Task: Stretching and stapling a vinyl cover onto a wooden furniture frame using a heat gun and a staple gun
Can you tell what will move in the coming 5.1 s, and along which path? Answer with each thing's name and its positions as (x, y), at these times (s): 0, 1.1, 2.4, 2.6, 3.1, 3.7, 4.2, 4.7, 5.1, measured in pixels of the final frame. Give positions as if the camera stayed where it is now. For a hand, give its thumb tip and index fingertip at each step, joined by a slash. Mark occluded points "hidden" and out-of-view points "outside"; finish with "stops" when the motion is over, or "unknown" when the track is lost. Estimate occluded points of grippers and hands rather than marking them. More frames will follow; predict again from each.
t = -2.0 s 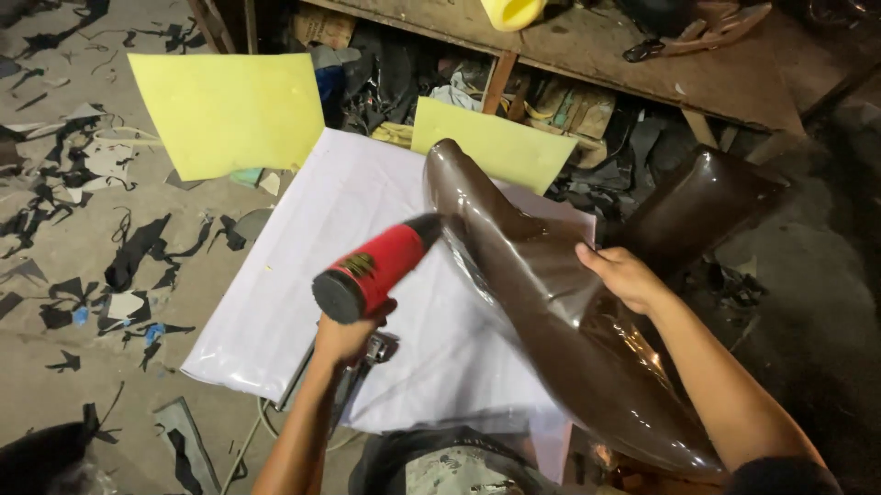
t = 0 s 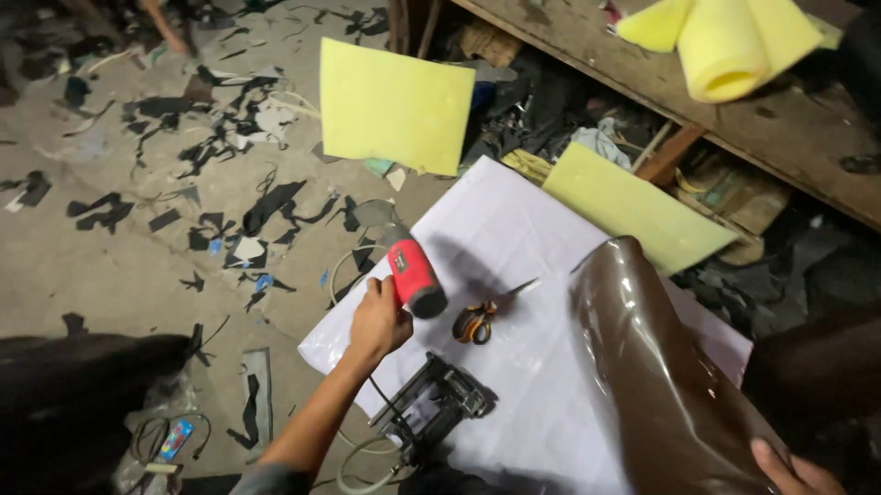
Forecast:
brown vinyl-covered wooden frame: (668, 385) hidden (702, 436) (700, 428) (655, 419) (654, 412) (686, 416) (681, 407) (649, 409)
left hand: (401, 320)/(395, 286) (399, 392)/(388, 380) (745, 413)/(720, 399) (751, 407)/(720, 393) (713, 383)/(695, 380) outside/(812, 476) (780, 389)/(754, 361) (743, 398)/(730, 392) (712, 395)/(697, 384)

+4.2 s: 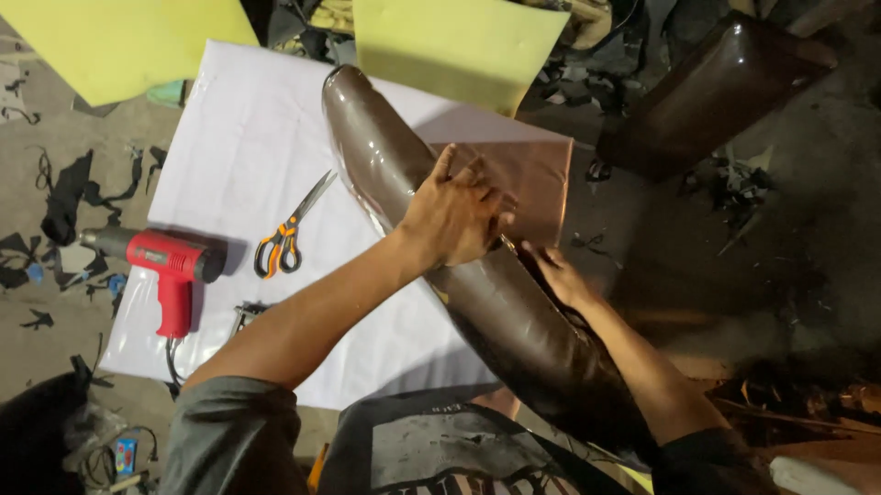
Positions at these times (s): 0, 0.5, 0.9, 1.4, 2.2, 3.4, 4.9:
brown vinyl-covered wooden frame: (482, 268) (462, 269) (442, 279) (426, 298) (411, 296) (425, 302) (440, 302)
metal pneumatic staple gun: (251, 316) (251, 316) (251, 316) (251, 316) (277, 371) (325, 426) (296, 405)
left hand: (517, 223)/(504, 197) (495, 244)/(493, 237) (475, 249)/(466, 240) (348, 285)/(344, 276) (283, 410)/(271, 377) (319, 464)/(311, 429) (471, 346)/(476, 311)
right hand: (525, 247)/(529, 243) (503, 275)/(515, 304) (472, 290)/(486, 308) (407, 331)/(418, 327) (360, 352)/(388, 360) (360, 351)/(387, 359) (484, 361)/(492, 390)

